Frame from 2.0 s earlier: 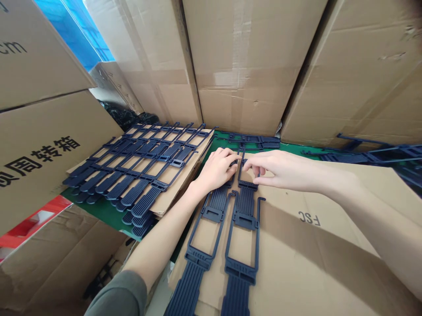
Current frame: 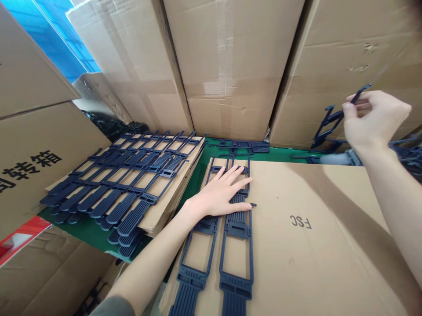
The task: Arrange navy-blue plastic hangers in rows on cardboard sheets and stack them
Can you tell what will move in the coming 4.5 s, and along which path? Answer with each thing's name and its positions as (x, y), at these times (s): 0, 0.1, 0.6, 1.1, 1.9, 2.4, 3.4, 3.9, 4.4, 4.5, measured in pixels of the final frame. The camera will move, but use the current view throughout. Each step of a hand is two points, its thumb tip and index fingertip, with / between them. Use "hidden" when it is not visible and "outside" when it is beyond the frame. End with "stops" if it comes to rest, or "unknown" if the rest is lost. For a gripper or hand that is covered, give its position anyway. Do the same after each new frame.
navy-blue plastic hanger: (336, 119) (338, 110) (345, 109) (365, 108) (283, 199) (279, 197) (268, 192) stops
right hand: (345, 105)/(348, 99) (348, 98)/(359, 85) unknown

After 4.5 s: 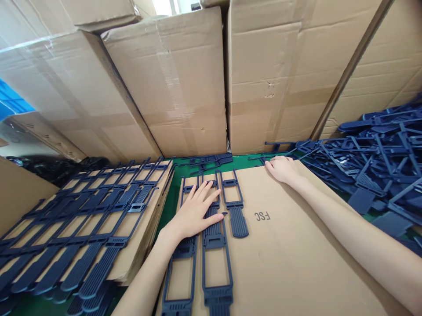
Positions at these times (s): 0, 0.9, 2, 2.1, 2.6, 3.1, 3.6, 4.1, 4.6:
navy-blue plastic hanger: (280, 159) (280, 160) (271, 150) (263, 169) (257, 223) (258, 217) (268, 266) (271, 272) (270, 271)
right hand: (267, 162)/(270, 168) (270, 161)/(274, 163) (268, 144)/(263, 137) (256, 162)/(251, 155) (262, 224)/(249, 221) (261, 197)/(263, 197) (259, 231)/(263, 237) (259, 235)/(264, 242) (260, 239)/(256, 239)

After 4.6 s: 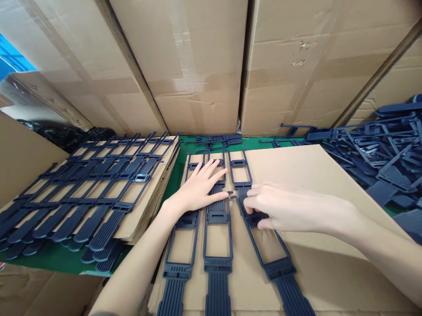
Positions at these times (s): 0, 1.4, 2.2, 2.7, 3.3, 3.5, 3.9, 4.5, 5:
navy-blue plastic hanger: (270, 248) (252, 250) (251, 244) stops
navy-blue plastic hanger: (285, 143) (285, 143) (285, 143) (285, 143) (293, 143) (297, 143) (308, 107) (276, 163) (270, 167)
right hand: (263, 219)/(259, 218) (248, 226)/(250, 218) (268, 153)/(264, 156) (290, 148)/(284, 150) (290, 146)/(282, 151) (291, 145)/(283, 151) (302, 115)/(296, 113) (272, 153)/(270, 148) (273, 160)/(267, 157)

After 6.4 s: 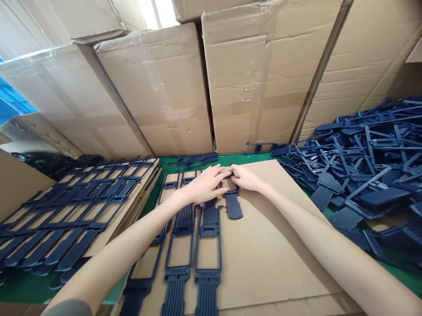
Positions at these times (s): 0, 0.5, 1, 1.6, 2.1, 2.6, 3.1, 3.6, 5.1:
navy-blue plastic hanger: (266, 148) (266, 148) (266, 148) (262, 144) (245, 163) (218, 183) (224, 187) (235, 200) (244, 215)
left hand: (227, 190)/(232, 172) (227, 184)/(232, 174) (227, 184)/(232, 174) (227, 184)/(232, 174) (224, 172)/(225, 157) (226, 174)/(225, 173) (217, 169)/(225, 157) (222, 173)/(226, 168) (226, 181)/(227, 178)
right hand: (234, 179)/(230, 176) (234, 169)/(234, 169) (250, 155)/(246, 155) (255, 141)/(247, 138) (241, 131)/(237, 132) (220, 159)/(210, 155) (217, 164)/(205, 158) (221, 169)/(215, 171) (243, 188)/(241, 191)

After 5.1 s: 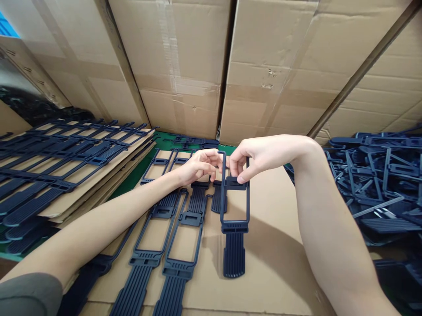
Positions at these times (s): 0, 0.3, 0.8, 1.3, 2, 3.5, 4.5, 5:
navy-blue plastic hanger: (235, 211) (231, 215) (228, 232) (229, 231) (223, 242) stops
navy-blue plastic hanger: hidden hidden hidden hidden hidden hidden (330, 165) (304, 153)
navy-blue plastic hanger: hidden hidden hidden hidden hidden (297, 154) (297, 154) (284, 146)
left hand: (222, 170)/(224, 167) (226, 186)/(230, 185) (222, 173)/(231, 168) (222, 174)/(231, 174) (223, 179)/(232, 174) (227, 186)/(231, 172) stops
right hand: (241, 181)/(238, 184) (235, 187)/(233, 188) (230, 207)/(231, 206) (231, 203)/(232, 203) (235, 209)/(230, 204) (249, 156)/(246, 157) (304, 168)/(323, 154) (291, 160)/(300, 144)

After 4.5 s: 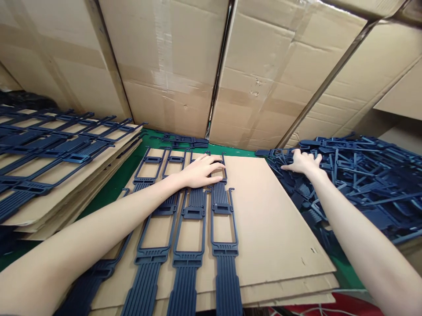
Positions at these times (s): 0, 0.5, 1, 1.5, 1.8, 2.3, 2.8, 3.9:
navy-blue plastic hanger: (300, 162) (282, 152) (255, 141) (246, 137) (264, 131) (252, 160) (247, 190) (243, 179)
navy-blue plastic hanger: (278, 154) (266, 147) (235, 134) (229, 139) (230, 153) stops
right hand: (282, 166)/(295, 154) (272, 158)/(278, 146) (247, 138)/(242, 133) (245, 117)/(246, 125) (271, 105)/(267, 117) (257, 121)/(255, 134) (241, 163)/(241, 164) (245, 170)/(239, 162)

